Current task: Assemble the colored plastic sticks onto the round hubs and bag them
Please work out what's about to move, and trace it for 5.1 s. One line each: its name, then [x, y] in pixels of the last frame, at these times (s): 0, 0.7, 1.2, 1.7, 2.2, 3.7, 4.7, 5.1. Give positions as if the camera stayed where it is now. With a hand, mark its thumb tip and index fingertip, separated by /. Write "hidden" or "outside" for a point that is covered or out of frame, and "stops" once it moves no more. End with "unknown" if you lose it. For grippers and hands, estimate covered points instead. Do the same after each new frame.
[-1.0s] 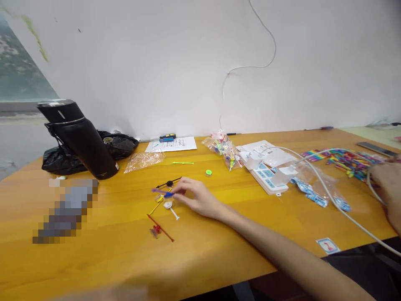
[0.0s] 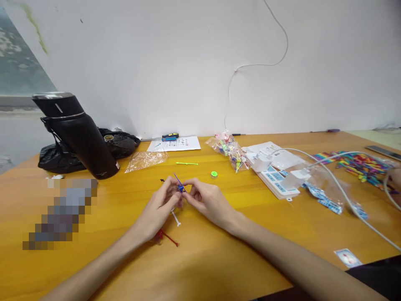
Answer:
blue plastic arrow stick: [180, 186] [181, 187] [179, 188] [175, 188] [174, 193] [191, 174] [187, 168] [187, 168]
blue round hub: [181, 190] [181, 191] [180, 191] [176, 190] [176, 196] [196, 218] [174, 187] [180, 190]
left hand: [183, 191]/[183, 192] [183, 192]/[187, 190] [183, 197]/[185, 195] [179, 204]/[184, 196] [179, 203]/[182, 205] [195, 218]/[203, 214] [177, 190]/[176, 181] [180, 196]/[181, 190]
right hand: [184, 196]/[182, 188] [182, 198]/[180, 189] [184, 200]/[177, 187] [186, 197]/[174, 186] [192, 202]/[176, 191] [198, 175]/[195, 174] [180, 181]/[178, 177] [181, 195]/[181, 190]

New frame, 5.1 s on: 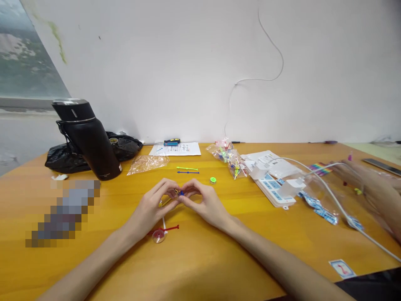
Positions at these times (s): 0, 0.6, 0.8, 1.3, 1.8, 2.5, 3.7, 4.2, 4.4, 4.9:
blue round hub: [181, 193] [219, 172] [216, 171] stops
black plastic arrow stick: [171, 188] [171, 188] [172, 192] [174, 192] [180, 194] [177, 192] [177, 191] [175, 191] [174, 192] [171, 194]
black round hub: [172, 190] [172, 190] [172, 191] [173, 192] [181, 196] [179, 194] [176, 194] [175, 193] [175, 195] [172, 198]
left hand: [180, 199]/[181, 193] [164, 190]/[173, 185] [166, 190]/[173, 187] [170, 189]/[170, 188] [176, 192]/[176, 190] [184, 197]/[181, 195] [181, 198]/[181, 203] [181, 199]/[183, 201] [180, 199]/[181, 204] [179, 201]/[172, 211]
right hand: [181, 199]/[181, 193] [220, 172]/[216, 170] [217, 168]/[212, 167] [183, 202]/[180, 193] [185, 200]/[178, 196] [186, 197]/[186, 199] [183, 198]/[183, 199] [184, 199]/[179, 194] [183, 200]/[173, 190] [182, 203]/[171, 193]

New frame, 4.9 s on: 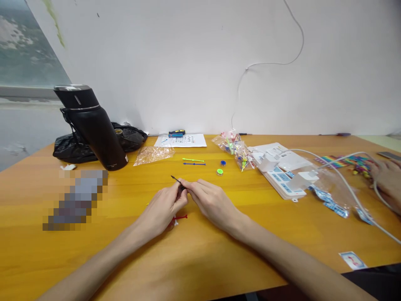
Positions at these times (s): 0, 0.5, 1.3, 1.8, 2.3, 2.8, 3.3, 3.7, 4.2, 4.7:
black plastic arrow stick: [181, 184] [179, 183] [187, 186] [188, 188] [204, 163] [192, 159] [190, 161] [194, 162] stops
black round hub: [181, 188] [180, 188] [186, 194] [188, 195] [186, 187] [180, 186] [180, 181] [186, 188] [189, 187] [221, 162]
left hand: [188, 191]/[180, 201] [185, 192]/[178, 199] [190, 197]/[186, 202] [192, 200]/[188, 208] [190, 193]/[186, 196] [187, 189]/[184, 192] [186, 186]/[183, 186] [186, 194]/[186, 191] [186, 193]/[192, 179] [181, 191]/[187, 183]
right hand: [191, 194]/[180, 183] [189, 197]/[179, 186] [189, 192]/[189, 193] [191, 195]/[187, 195] [207, 168]/[198, 170] [195, 161]/[191, 160] [192, 163]/[188, 162] [188, 195]/[186, 185] [189, 193]/[191, 188] [219, 165]/[218, 163]

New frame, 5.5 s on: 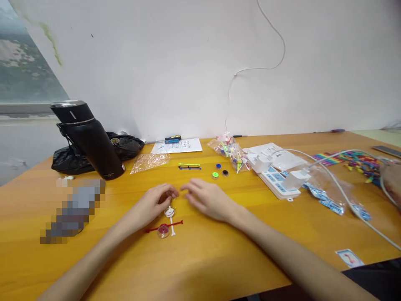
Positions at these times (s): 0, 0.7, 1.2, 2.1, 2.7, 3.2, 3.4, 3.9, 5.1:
white plastic arrow stick: [170, 217] [180, 203] [185, 194] [197, 176] [183, 192] [183, 211] [184, 200] [175, 186] [187, 196]
white round hub: [169, 212] [178, 201] [184, 194] [197, 177] [184, 193] [184, 213] [184, 199] [178, 188] [185, 201]
red arrow stick with hub: [164, 229] [164, 229] [173, 196] stops
left hand: [173, 198]/[177, 198] [171, 189]/[177, 191] [181, 196]/[180, 196] [175, 194]/[177, 196] [180, 190]/[180, 191] [177, 191]/[178, 194] [175, 189]/[176, 189] [181, 190]/[184, 187] [190, 204]/[187, 208]
right hand: [189, 194]/[183, 190] [182, 198]/[181, 199] [186, 189]/[184, 193] [199, 177]/[199, 180] [184, 192]/[185, 188] [183, 213]/[182, 204] [188, 203]/[184, 200] [184, 191]/[184, 191] [186, 196]/[185, 199]

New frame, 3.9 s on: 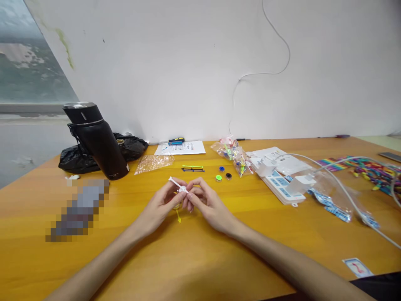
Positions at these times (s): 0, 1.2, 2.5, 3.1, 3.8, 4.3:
white plastic arrow stick: [182, 188] [191, 199] [194, 194] [195, 193] [189, 181] [185, 179]
white round hub: [183, 190] [190, 203] [189, 200] hidden hidden hidden
left hand: [186, 192]/[188, 189] [194, 206]/[191, 211] [194, 202]/[194, 207] [176, 183]/[177, 189] [182, 189]/[182, 198] [174, 181]/[175, 192]
right hand: [189, 193]/[189, 193] [190, 198]/[189, 201] [189, 196]/[194, 203] [196, 187]/[191, 193] [204, 173]/[205, 175] [200, 176]/[199, 178]

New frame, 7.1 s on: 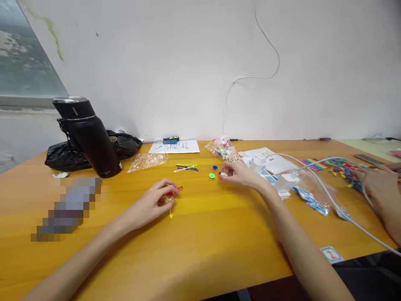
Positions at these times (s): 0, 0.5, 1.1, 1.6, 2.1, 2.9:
red arrow stick with hub: [170, 194] [178, 195] [186, 181] [180, 186] [176, 193] [174, 194]
yellow arrow stick with hub: [169, 205] [170, 201] [163, 199] [171, 210] stops
left hand: [175, 199]/[179, 199] [176, 192]/[178, 188] [170, 192]/[172, 189] [181, 188]/[183, 193] [179, 199]/[181, 186] [179, 196]/[178, 205]
right hand: [221, 174]/[223, 173] [199, 178]/[202, 179] [191, 186]/[192, 189] [185, 195]/[187, 198] [182, 199]/[181, 201] [181, 202]/[179, 206]

